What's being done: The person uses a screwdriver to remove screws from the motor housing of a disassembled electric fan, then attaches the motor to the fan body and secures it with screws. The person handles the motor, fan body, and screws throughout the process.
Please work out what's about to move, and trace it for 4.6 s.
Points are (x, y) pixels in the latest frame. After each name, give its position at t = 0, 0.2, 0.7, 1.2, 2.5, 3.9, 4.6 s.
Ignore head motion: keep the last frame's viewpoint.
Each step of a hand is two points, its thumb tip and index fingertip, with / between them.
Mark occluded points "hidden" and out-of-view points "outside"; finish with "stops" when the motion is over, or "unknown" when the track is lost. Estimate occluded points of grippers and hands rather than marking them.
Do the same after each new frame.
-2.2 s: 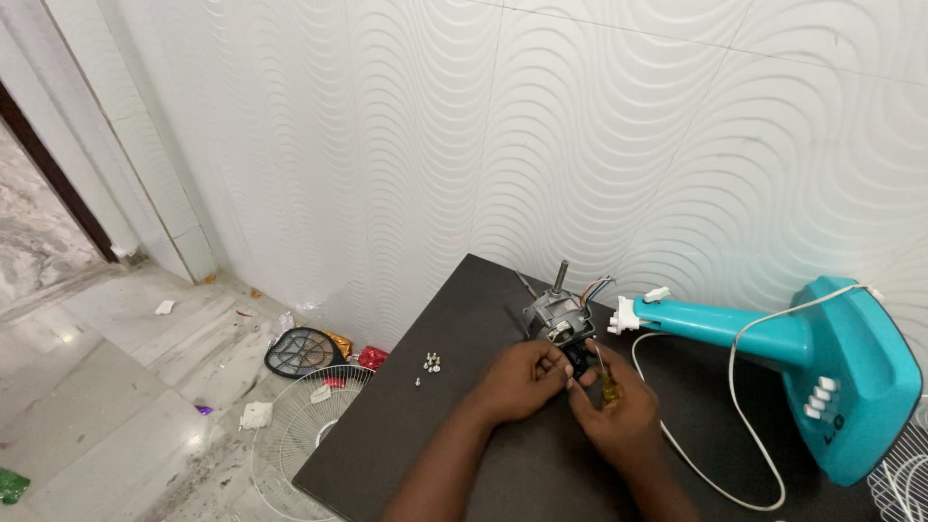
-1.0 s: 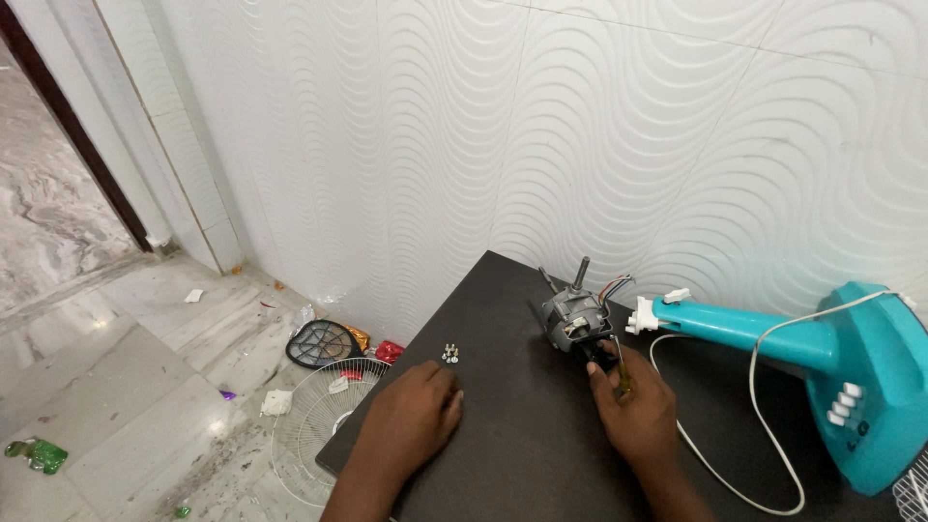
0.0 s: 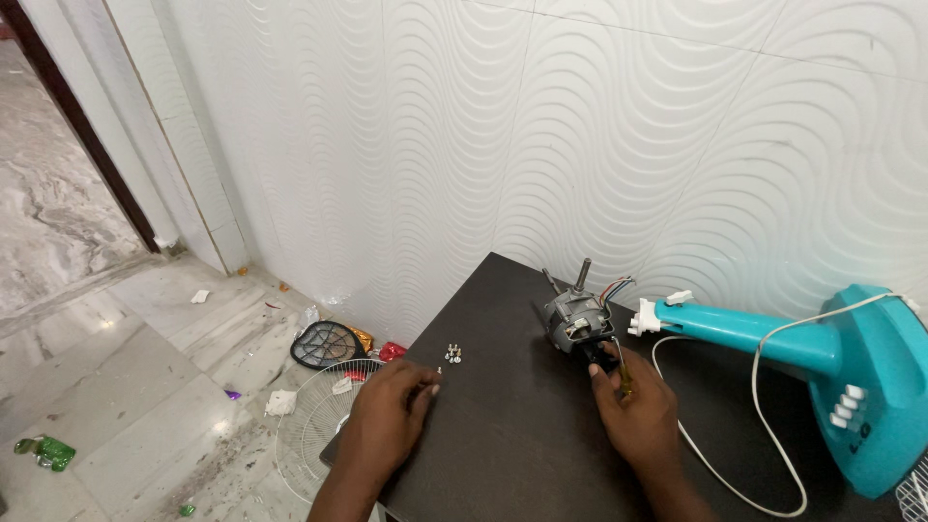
left hand: (436, 388)/(436, 373) (424, 391)/(416, 363) (432, 385)/(421, 354) (428, 383)/(424, 348) (518, 371)/(508, 334) (566, 351)/(547, 291) (594, 376)/(545, 287)
right hand: (593, 370)/(608, 345) (592, 371)/(608, 344) (594, 373)/(609, 345) (592, 371)/(605, 344) (594, 372)/(607, 344) (611, 375)/(616, 359) (619, 384)/(621, 373)

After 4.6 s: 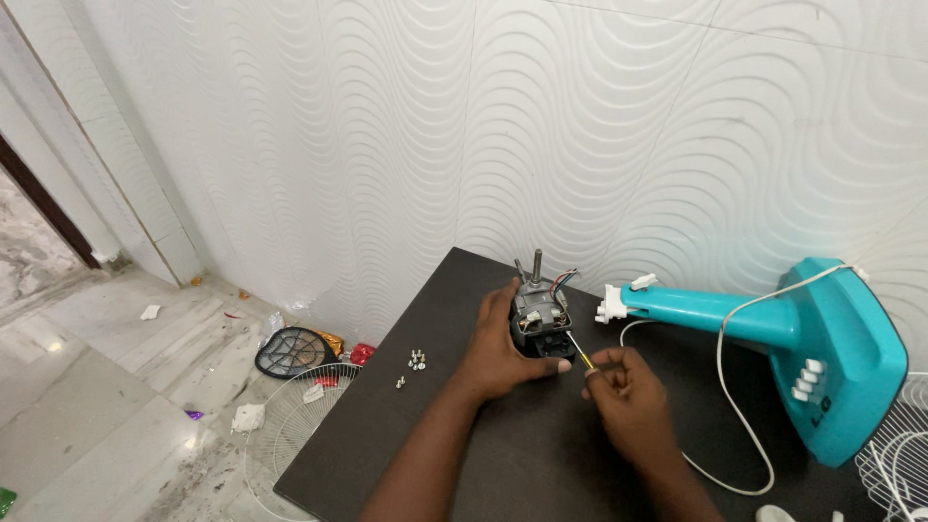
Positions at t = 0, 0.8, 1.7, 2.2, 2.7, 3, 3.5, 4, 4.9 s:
yellow-handled screwdriver: (586, 361) (590, 357) (603, 361) (598, 358) (599, 359) (599, 356) (599, 353) (606, 360) (605, 366)
left hand: (564, 368)/(511, 281) (549, 350)/(515, 281) stops
right hand: (591, 373)/(593, 362) (599, 364)/(591, 360) (596, 368)/(600, 353) (613, 357)/(599, 360) (612, 361)/(590, 361) (612, 358)/(599, 355) (600, 352)/(592, 362) (594, 359)/(603, 347) (594, 366)/(609, 344)

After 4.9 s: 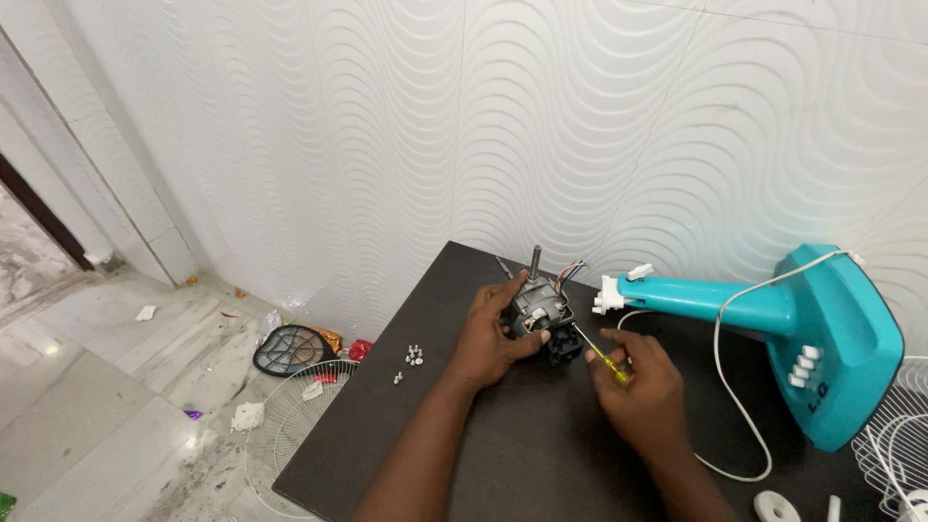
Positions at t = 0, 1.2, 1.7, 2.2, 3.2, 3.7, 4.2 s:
grey metal fan motor with black gearbox: (541, 310) (548, 322) (554, 325) (540, 311) stops
left hand: (549, 338)/(526, 273) (554, 351)/(537, 281) (557, 356)/(543, 285) (543, 336)/(524, 275) stops
right hand: (592, 358)/(607, 336) (593, 345)/(596, 349) (592, 347)/(590, 350) (595, 362)/(589, 350) (606, 357)/(595, 352) (598, 357)/(598, 342) (596, 360)/(598, 341)

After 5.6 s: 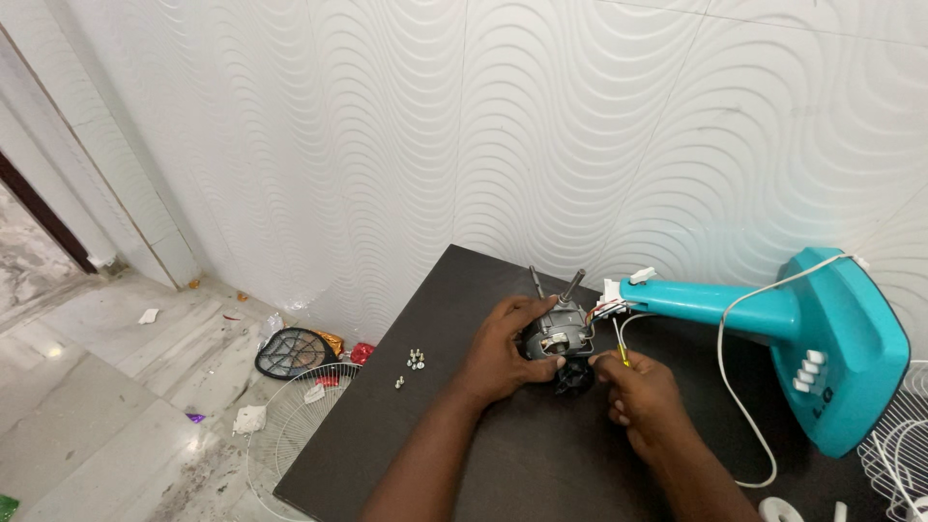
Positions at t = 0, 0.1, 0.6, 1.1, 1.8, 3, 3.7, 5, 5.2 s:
grey metal fan motor with black gearbox: (560, 336) (561, 336) (560, 335) (560, 334) (559, 333) (543, 318) (542, 316) (555, 332) (556, 333)
yellow-handled screwdriver: (624, 351) (620, 351) (627, 348) (628, 349) (626, 345) (603, 379) (609, 369) (616, 350) (617, 348)
left hand: (563, 368)/(556, 299) (561, 366)/(554, 298) (563, 365)/(555, 299) (561, 363)/(552, 297) (560, 362)/(551, 297) (547, 343)/(532, 285) (544, 342)/(530, 284) (557, 361)/(549, 295) (557, 361)/(550, 294)

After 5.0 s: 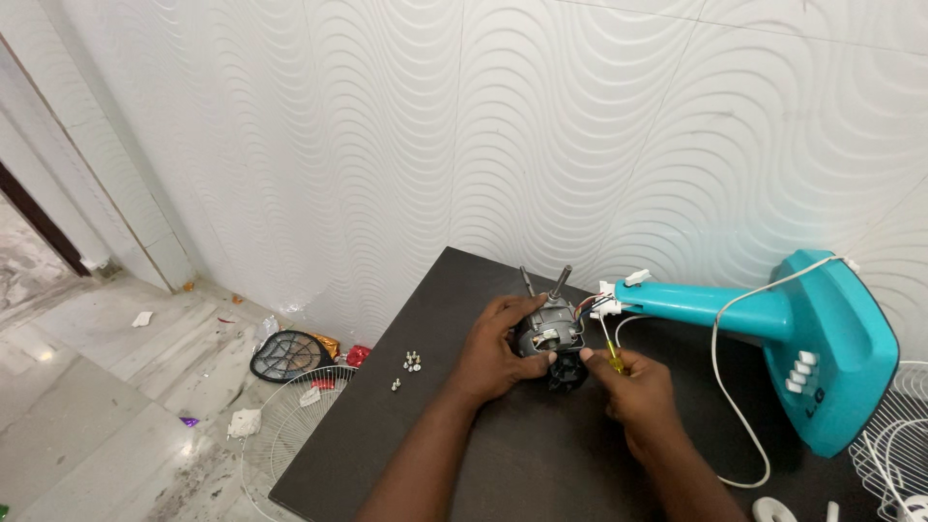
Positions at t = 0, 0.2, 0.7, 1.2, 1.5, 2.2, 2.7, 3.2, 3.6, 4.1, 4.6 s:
grey metal fan motor with black gearbox: (551, 332) (552, 333) (553, 334) (555, 334) (555, 335) (555, 335) (554, 334) (552, 332) (553, 330) (549, 327) (532, 311)
yellow-handled screwdriver: (612, 349) (613, 347) (615, 348) (626, 343) (619, 351) (620, 348) (621, 348) (620, 346) (619, 347) (612, 342) (588, 373)
left hand: (553, 361)/(545, 295) (553, 362)/(545, 295) (555, 363)/(547, 297) (557, 363)/(547, 299) (557, 364)/(548, 298) (558, 363)/(548, 298) (558, 363)/(548, 298) (557, 361)/(547, 297) (572, 399)/(543, 291) (570, 391)/(536, 290) (554, 367)/(512, 276)
right hand: (586, 355)/(586, 362) (585, 359)/(586, 366) (587, 360)/(589, 368) (606, 350)/(601, 358) (589, 360)/(596, 369) (589, 358)/(593, 365) (585, 357)/(593, 372) (585, 357)/(591, 364) (584, 353)/(585, 360) (607, 352)/(589, 358) (596, 365)/(584, 366)

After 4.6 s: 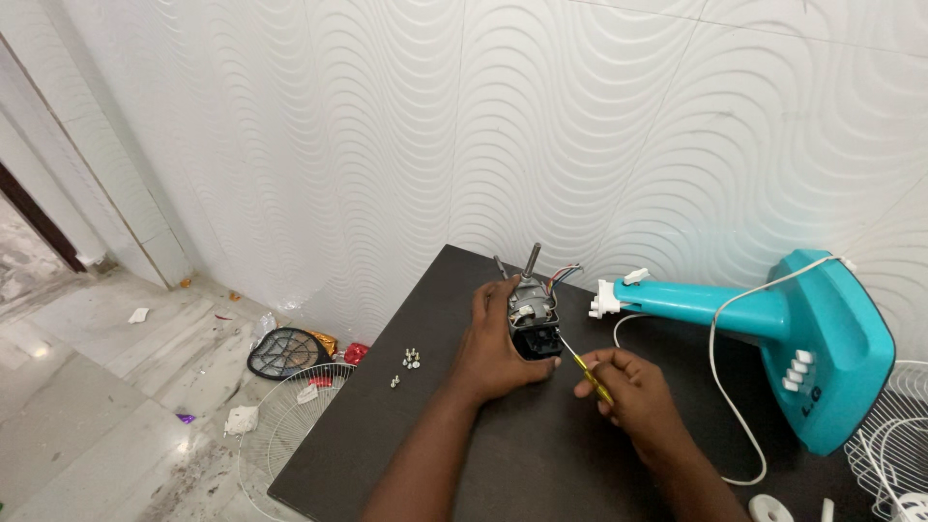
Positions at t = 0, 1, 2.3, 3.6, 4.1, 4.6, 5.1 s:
grey metal fan motor with black gearbox: (532, 310) (534, 311) (543, 323) (555, 335) stops
yellow-handled screwdriver: (587, 373) (583, 360) (606, 350) (607, 349) stops
left hand: (554, 367)/(512, 275) (557, 368)/(514, 277) (563, 382)/(530, 284) (572, 401)/(547, 292) (574, 407)/(546, 294) stops
right hand: (596, 365)/(583, 365) (582, 370)/(590, 364) (589, 355)/(587, 355) (586, 359)/(590, 368) (585, 361)/(588, 368) (588, 361)/(605, 374) (596, 356)/(606, 372)

